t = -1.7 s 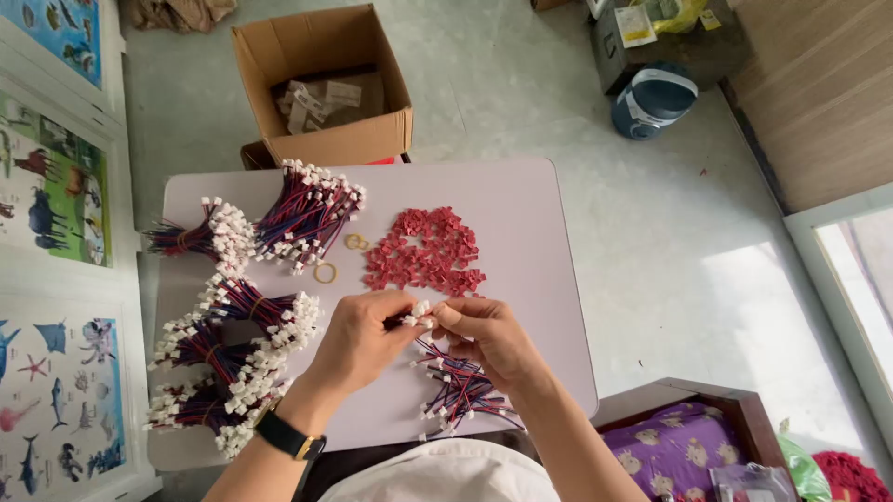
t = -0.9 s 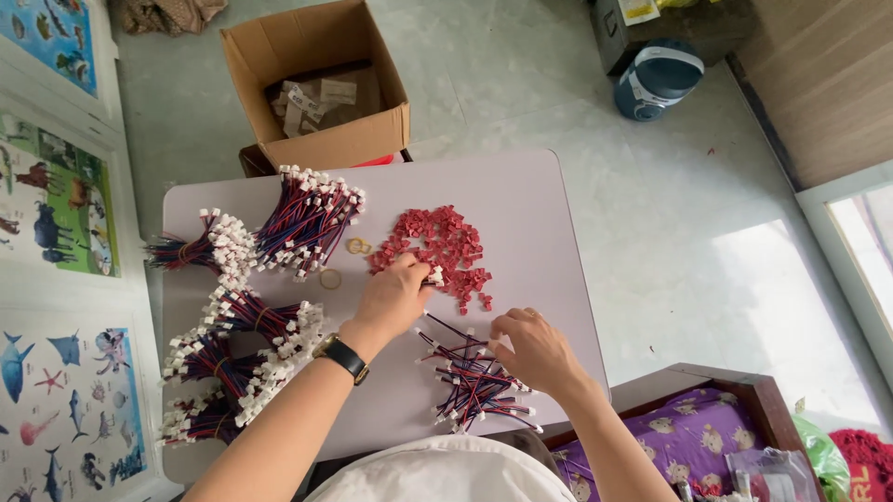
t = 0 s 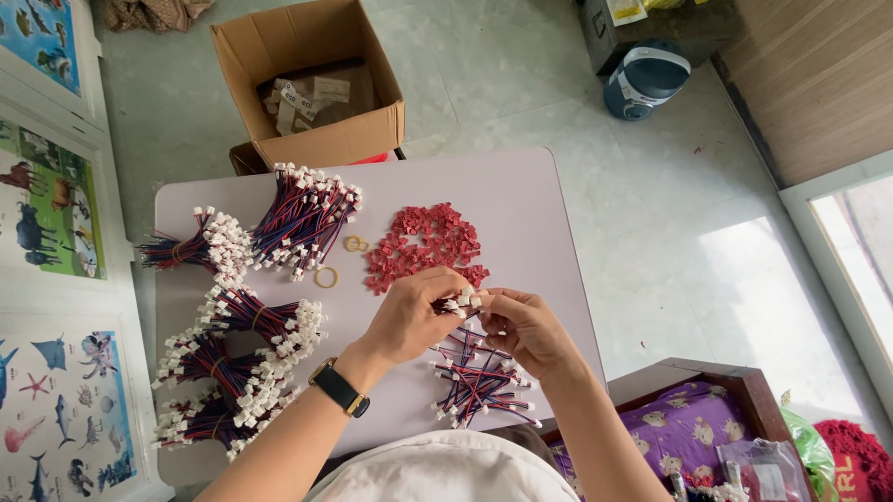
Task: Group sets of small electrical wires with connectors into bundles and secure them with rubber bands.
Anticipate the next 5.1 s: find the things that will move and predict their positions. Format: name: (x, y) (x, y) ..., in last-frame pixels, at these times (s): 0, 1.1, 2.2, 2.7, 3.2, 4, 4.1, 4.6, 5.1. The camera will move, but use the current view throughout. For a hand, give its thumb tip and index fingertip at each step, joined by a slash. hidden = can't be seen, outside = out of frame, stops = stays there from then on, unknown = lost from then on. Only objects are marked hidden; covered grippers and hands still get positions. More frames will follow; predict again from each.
bunch of red and blue wires with white connectors: (459, 303) (460, 301) (456, 298) (452, 300) (449, 295) (396, 248) (416, 268) (433, 278) (457, 270)
single wire with white connectors: hidden hidden hidden hidden hidden hidden hidden (510, 343) (492, 321)
left hand: (466, 313)/(472, 300) (466, 315)/(467, 302) (468, 301)/(469, 293) (467, 320)/(463, 311) (477, 314)/(468, 315) (423, 257)/(413, 258) (426, 283)/(414, 278) (423, 290)/(421, 281) (488, 293)/(484, 288)
right hand: (481, 297)/(477, 300) (478, 295)/(472, 304) (486, 292)/(479, 304) (483, 311)/(485, 292) (484, 298)/(476, 307) (529, 384)/(525, 372) (526, 375)/(528, 370) (533, 347)/(525, 331) (506, 312)/(505, 307)

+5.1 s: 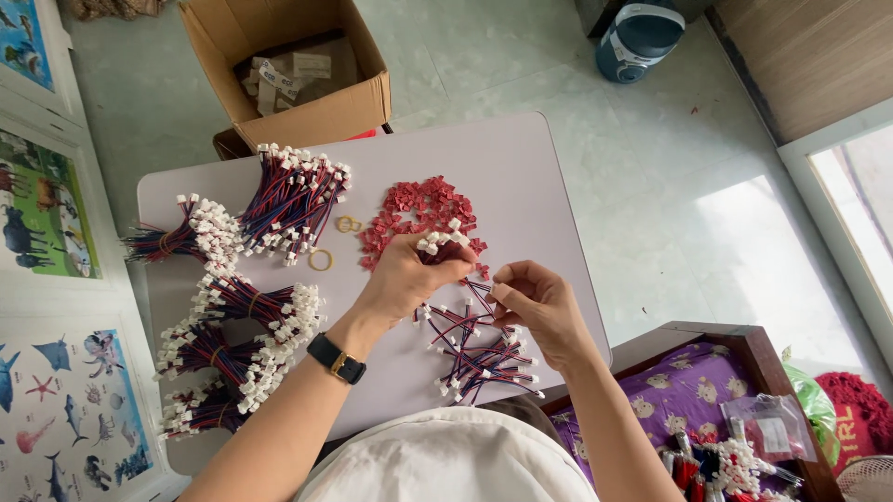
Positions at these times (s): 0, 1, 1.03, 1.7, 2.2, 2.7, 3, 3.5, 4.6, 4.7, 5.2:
bunch of red and blue wires with white connectors: (441, 245) (458, 273) (449, 266) (470, 274) (476, 263) (367, 233) (373, 248) (420, 259) (445, 263) (458, 269) (465, 266)
single wire with white connectors: hidden hidden hidden (542, 255) (507, 283) (415, 275) (427, 260) (462, 276) hidden hidden hidden
left hand: (474, 268)/(470, 263) (471, 274)/(472, 279) (461, 268)/(460, 274) (464, 288)/(459, 284) (501, 283)/(498, 272) (412, 235)/(403, 233) (417, 258)/(408, 258) (452, 275)/(434, 279) (444, 276)/(444, 273) (446, 283)/(451, 272) (476, 288)/(465, 270)
right hand: (495, 286)/(495, 282) (487, 275)/(483, 283) (491, 288)/(488, 292) (560, 296)/(566, 288) (521, 275)/(516, 274) (420, 280)/(412, 268) (427, 265)/(425, 258) (469, 249)/(460, 262) (506, 320)/(501, 313) (500, 321)/(500, 314) (497, 300)/(487, 291)

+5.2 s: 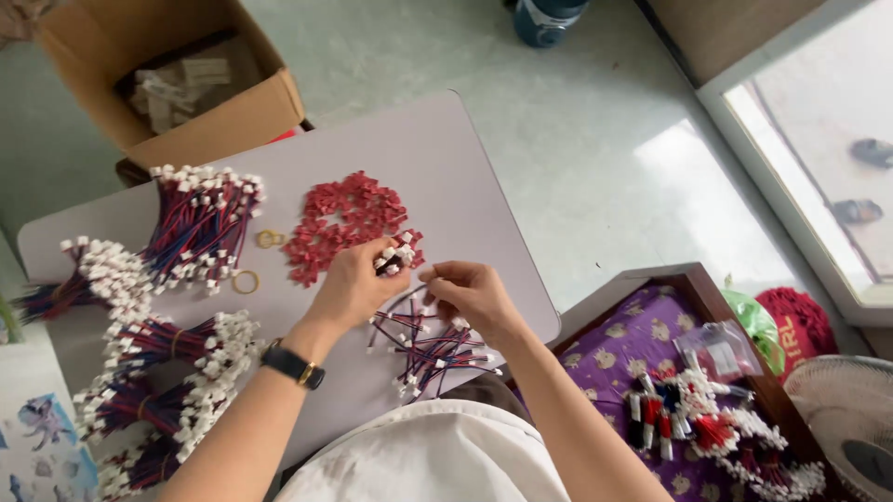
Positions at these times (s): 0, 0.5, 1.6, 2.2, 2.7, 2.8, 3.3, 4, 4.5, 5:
bunch of red and blue wires with white connectors: (395, 258) (386, 274) (387, 280) (403, 261) (406, 259) (400, 257) (382, 257) (383, 271) (387, 275) (395, 266)
single wire with white connectors: hidden hidden hidden (434, 326) (417, 293) (414, 289) (402, 292) (413, 298) (414, 302) (416, 289)
left hand: (410, 279)/(397, 262) (420, 290)/(407, 280) (412, 286)/(402, 276) (398, 275)/(397, 265) (416, 271)/(411, 263) (415, 267)/(408, 261) (410, 270)/(401, 280) (414, 288)/(406, 282) (402, 292)/(401, 283) (412, 276)/(414, 274)
right hand: (431, 287)/(422, 279) (424, 280)/(417, 281) (418, 269)/(412, 277) (430, 329)/(433, 318) (430, 273)/(424, 280) (428, 264)/(421, 278) (418, 269)/(414, 277) (423, 270)/(416, 273) (420, 275)/(416, 287) (424, 259)/(417, 272)

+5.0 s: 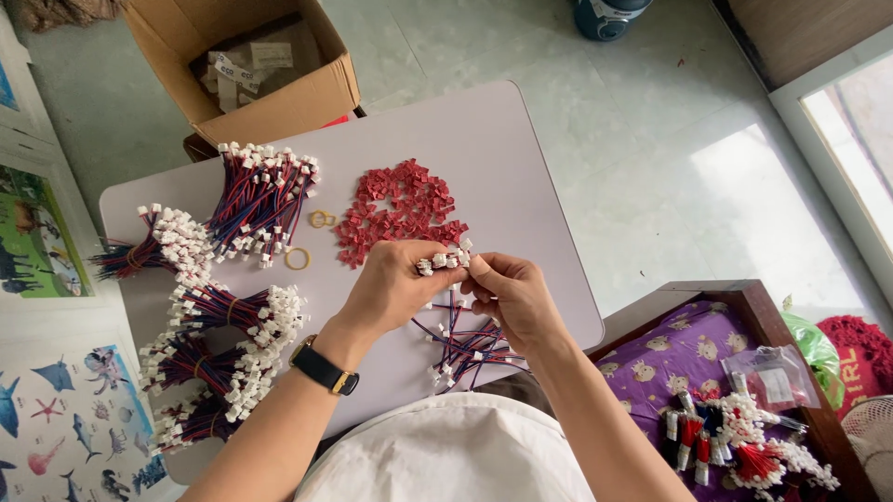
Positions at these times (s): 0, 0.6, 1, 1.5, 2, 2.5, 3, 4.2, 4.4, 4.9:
bunch of red and blue wires with white connectors: (442, 261) (443, 269) (443, 244) (469, 242) (455, 253) (459, 264) (465, 262) (380, 218) (414, 251) (426, 255)
single wire with white connectors: hidden hidden (500, 347) (469, 302) (473, 291) (474, 289) (479, 284) hidden hidden hidden
single wire with white connectors: hidden hidden hidden hidden hidden hidden hidden (439, 305) (454, 284) (460, 287)
left hand: (458, 273)/(461, 270) (458, 279)/(461, 268) (450, 261)/(442, 245) (465, 253)/(461, 248) (477, 261)/(476, 260) (466, 278)/(471, 270) (463, 273)/(479, 259) (427, 239)/(417, 219) (452, 275)/(446, 264) (445, 273)/(440, 268)
right hand: (470, 256)/(460, 268) (467, 261)/(461, 275) (532, 351)/(520, 337) (500, 300)/(498, 295) (484, 263)/(482, 267) (487, 269)/(482, 278) (485, 261)/(480, 271) (440, 283)/(430, 269) (465, 262)/(459, 250) (463, 269)/(460, 265)

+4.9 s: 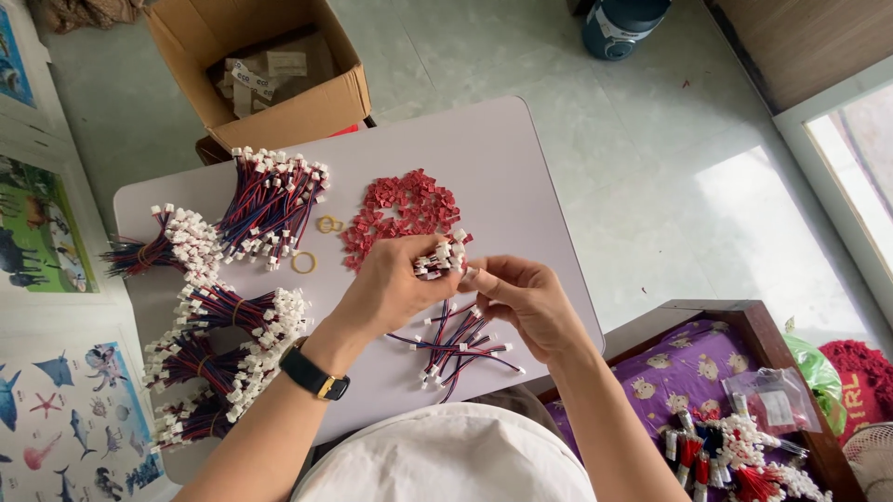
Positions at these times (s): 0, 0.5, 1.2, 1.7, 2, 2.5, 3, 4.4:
bunch of red and blue wires with white connectors: (440, 258) (444, 261) (430, 259) (427, 251) (428, 264) (422, 266) (405, 253) (447, 282)
single wire with white connectors: (491, 356) (491, 356) (495, 361) (506, 333) (519, 318) (538, 352) (551, 335) (463, 305)
left hand: (458, 277)/(453, 272) (463, 280)/(451, 279) (432, 274)/(424, 266) (436, 267)/(420, 263) (429, 278)/(421, 272) (431, 285)/(421, 274) (426, 275)/(430, 264) (450, 296)/(461, 285)
right hand: (474, 274)/(471, 270) (472, 271)/(464, 270) (527, 380)/(522, 373) (515, 320)/(508, 315) (512, 310)/(509, 308) (537, 320)/(532, 310) (547, 378)/(546, 357) (472, 299)/(494, 239)

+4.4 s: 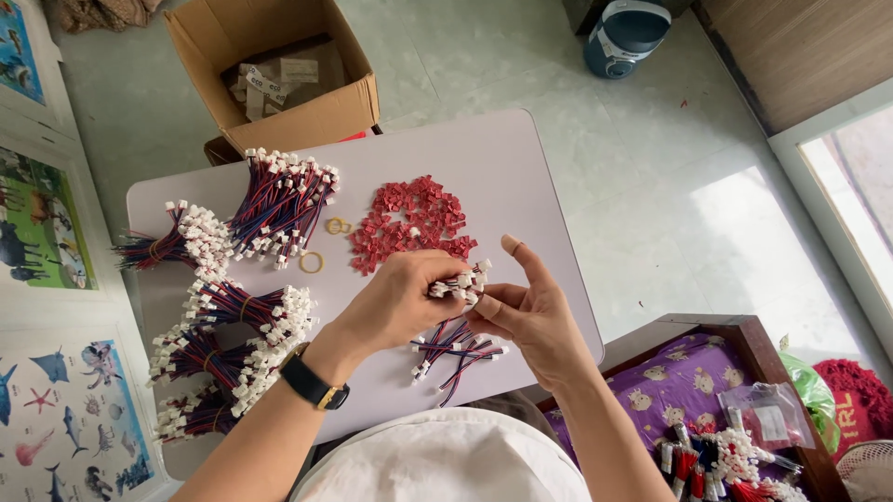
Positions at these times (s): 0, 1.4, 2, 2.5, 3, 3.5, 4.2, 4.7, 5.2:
bunch of red and blue wires with white connectors: (459, 284) (456, 284) (381, 250) (402, 262) (431, 283) (429, 286) (434, 276) (428, 260) (428, 262)
single wire with white connectors: hidden hidden (419, 346) (442, 320) (454, 310) (449, 311) (457, 301) hidden hidden
single wire with white connectors: hidden hidden hidden hidden hidden hidden hidden (452, 316) (426, 308)
left hand: (462, 298)/(473, 288) (475, 303)/(481, 296) (381, 269)/(380, 260) (422, 284)/(407, 286) (454, 301)/(444, 294) (445, 302)/(447, 295) (456, 288)/(452, 286) (435, 282)/(428, 271) (446, 277)/(436, 279)
right hand: (482, 302)/(504, 245) (492, 287)/(480, 294) (461, 346)/(457, 337) (455, 313)/(448, 305) (462, 287)/(456, 288) (461, 288)/(453, 296) (463, 272)/(456, 277) (459, 312)/(452, 307) (463, 288)/(458, 285)

